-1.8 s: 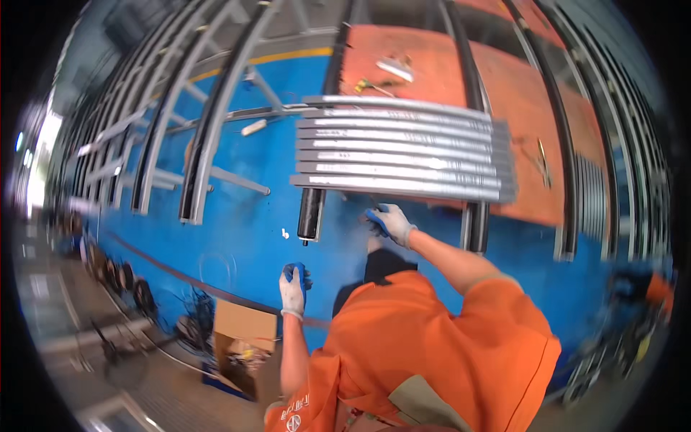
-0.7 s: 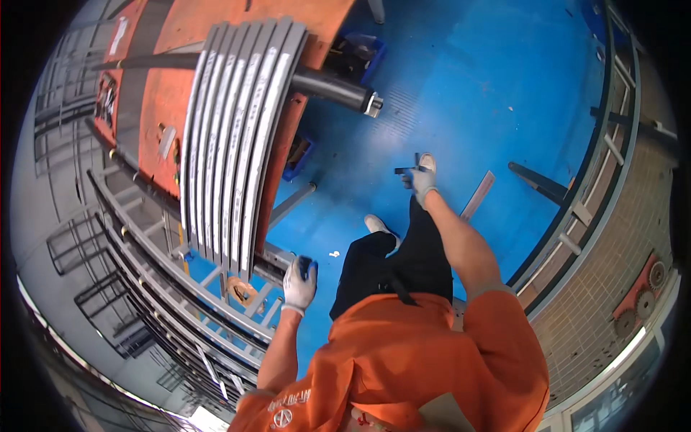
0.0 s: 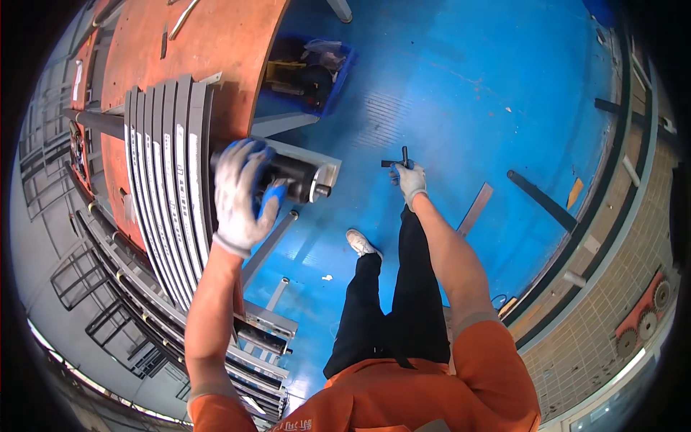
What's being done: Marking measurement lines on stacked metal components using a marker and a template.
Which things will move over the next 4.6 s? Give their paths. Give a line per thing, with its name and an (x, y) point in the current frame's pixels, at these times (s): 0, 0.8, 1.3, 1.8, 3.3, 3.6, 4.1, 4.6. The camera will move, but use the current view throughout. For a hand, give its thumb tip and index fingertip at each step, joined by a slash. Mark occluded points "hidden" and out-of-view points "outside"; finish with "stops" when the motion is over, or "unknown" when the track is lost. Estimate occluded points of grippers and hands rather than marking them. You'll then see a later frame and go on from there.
black marker pen: (405, 157) (351, 196) (343, 222) (401, 225) hidden hidden (447, 135) (413, 168)
left hand: (271, 189)/(255, 153) (288, 342)/(280, 328) (300, 347)/(293, 342) (303, 337)/(296, 330) (242, 205)/(261, 217) (262, 176)/(264, 178) (271, 199)/(279, 191) (252, 347)/(255, 341)
right hand: (394, 163)/(393, 165) (345, 203)/(345, 203) (335, 232)/(341, 232) (394, 232)/(395, 233) (309, 102)/(314, 103) (407, 178)/(410, 185) (433, 140)/(434, 150) (404, 175)/(414, 181)

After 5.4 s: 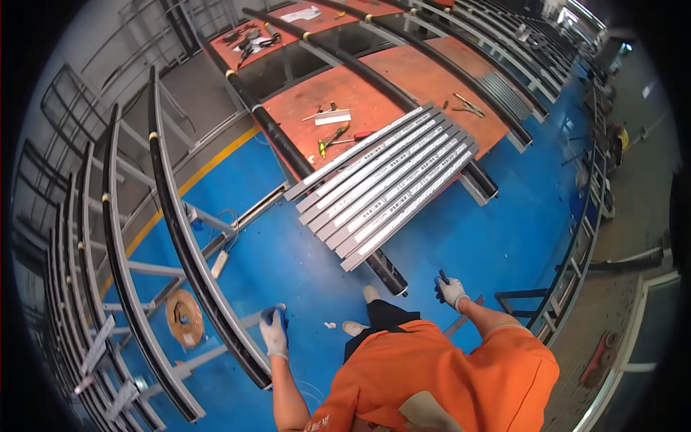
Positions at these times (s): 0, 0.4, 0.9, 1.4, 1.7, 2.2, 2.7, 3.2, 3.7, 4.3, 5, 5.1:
stack of grey metal profiles: (387, 181) (387, 181) (395, 185) (391, 191) (392, 186) (386, 172) (381, 154) (373, 162) (387, 175) stops
black marker pen: (444, 278) (429, 246) (426, 233) (427, 235) (421, 233) hidden hidden hidden (460, 188) (425, 229) (380, 207) (377, 207)
blue tape measure: hidden hidden hidden hidden hidden hidden (466, 174) (466, 174) (463, 192) (370, 216) (281, 197) (284, 196)
left hand: (277, 310)/(278, 309) (303, 246)/(293, 236) (328, 177)/(315, 163) (358, 180)/(356, 183) (350, 180)/(349, 184) (334, 164)/(335, 167) (318, 153)/(319, 156) (339, 149)/(339, 142) (347, 162)/(342, 137) (380, 195)/(389, 213) (304, 202)/(307, 210) (309, 193)/(311, 206)
right hand: (436, 277)/(436, 287) (421, 243)/(415, 250) (419, 229)/(417, 230) (417, 222)/(414, 222) (405, 226)/(404, 224) (392, 203)/(386, 210) (386, 197)/(382, 197) (452, 182)/(464, 180) (454, 188)/(464, 191) (402, 221)/(405, 220) (368, 199)/(355, 204) (377, 198)/(362, 200)

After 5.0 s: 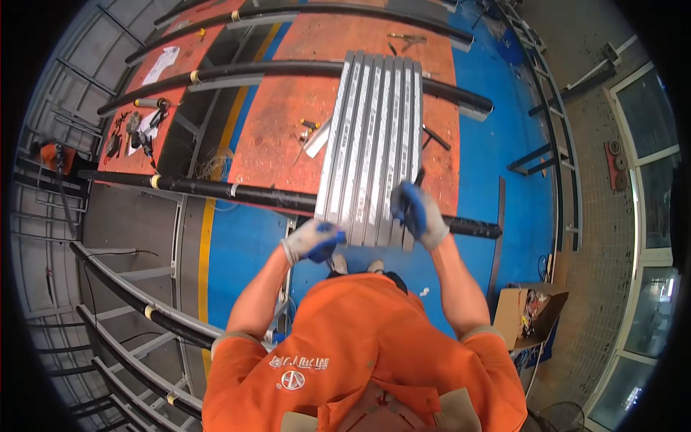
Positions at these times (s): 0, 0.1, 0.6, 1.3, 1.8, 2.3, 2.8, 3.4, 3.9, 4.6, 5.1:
black marker pen: (416, 184) (414, 186) (396, 212) (367, 230) (374, 242) (340, 246) (371, 232) (355, 242) (345, 247) stops
blue tape measure: (324, 247) (329, 245) (352, 258) (337, 260) (319, 264) (299, 249) (307, 227) stops
left hand: (345, 233)/(348, 236) (345, 222)/(352, 230) (358, 224)/(365, 236) (354, 227)/(356, 243) (332, 260)/(334, 265) (308, 255)/(307, 252) (310, 230)/(311, 225) stops
right hand: (401, 185)/(392, 197) (408, 178)/(395, 190) (403, 199)/(395, 207) (378, 237)/(374, 224) (370, 256)/(365, 242) (334, 253)/(336, 246) (361, 222)/(356, 227) (339, 234)/(338, 232) (330, 240)/(332, 234) stops

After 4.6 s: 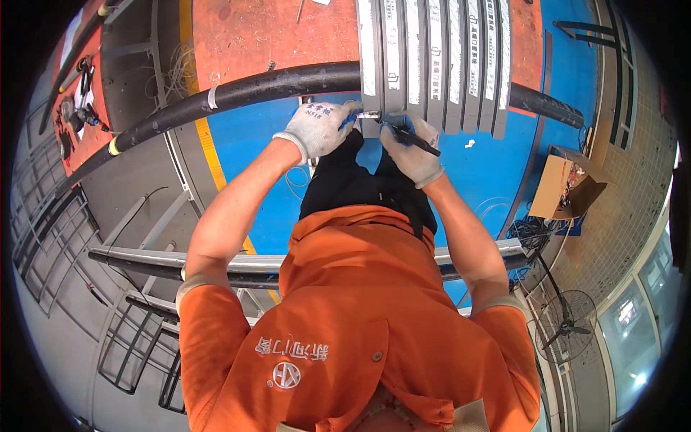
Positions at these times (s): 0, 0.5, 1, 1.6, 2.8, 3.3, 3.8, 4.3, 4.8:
black marker pen: (411, 138) (411, 137) (412, 137) (412, 135) (409, 133) (409, 131) (445, 130) (431, 135) (430, 133)
blue tape measure: (351, 119) (351, 118) (351, 118) (351, 117) (368, 112) stops
right hand: (387, 128)/(391, 119) (387, 128)/(391, 118) (387, 126)/(391, 118) (388, 127)/(391, 118) (404, 123)/(395, 95) (405, 113)/(394, 92) (415, 123)/(414, 111) (405, 125)/(409, 114) (405, 124)/(408, 112)

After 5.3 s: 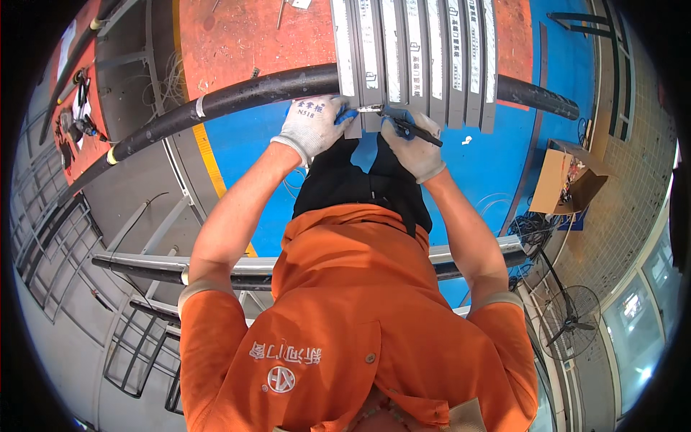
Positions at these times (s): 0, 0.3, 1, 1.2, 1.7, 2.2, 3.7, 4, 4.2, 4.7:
black marker pen: (412, 130) (413, 130) (413, 128) (417, 127) (451, 130) (451, 132) (432, 134) stops
blue tape measure: (348, 112) (348, 112) (348, 112) (347, 112) (348, 109) (369, 117) stops
left hand: (350, 118)/(341, 108) (350, 117)/(341, 108) (350, 117)/(340, 107) (351, 116)/(341, 106) (354, 112)/(344, 102) (375, 120)/(366, 112) (372, 124)/(364, 119) stops
right hand: (387, 123)/(390, 111) (387, 124)/(389, 111) (387, 122)/(390, 112) (389, 120)/(391, 110) (423, 117)/(421, 110) (427, 122)/(424, 115) (408, 129)/(410, 117) stops

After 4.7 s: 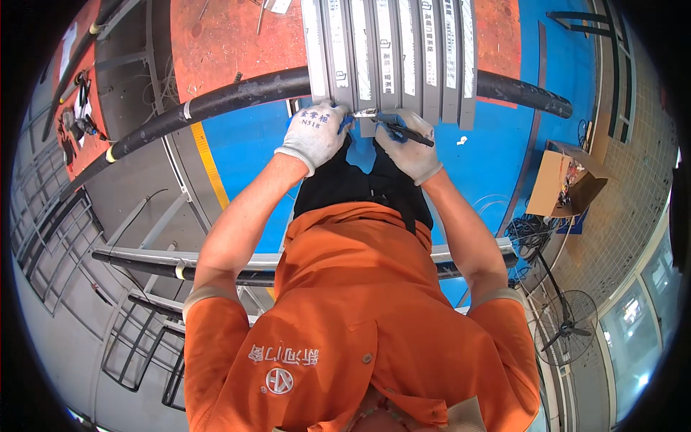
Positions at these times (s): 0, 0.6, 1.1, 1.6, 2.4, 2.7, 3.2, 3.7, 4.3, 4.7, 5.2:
black marker pen: (405, 132) (445, 129) (432, 126) (428, 127) stops
blue tape measure: (348, 118) (366, 110) stops
left hand: (348, 124)/(340, 119) (363, 113)/(360, 104) (359, 116)/(359, 106) stops
right hand: (383, 127)/(383, 115) (420, 118)/(419, 111) (408, 120)/(407, 111) (405, 122)/(406, 112) stops

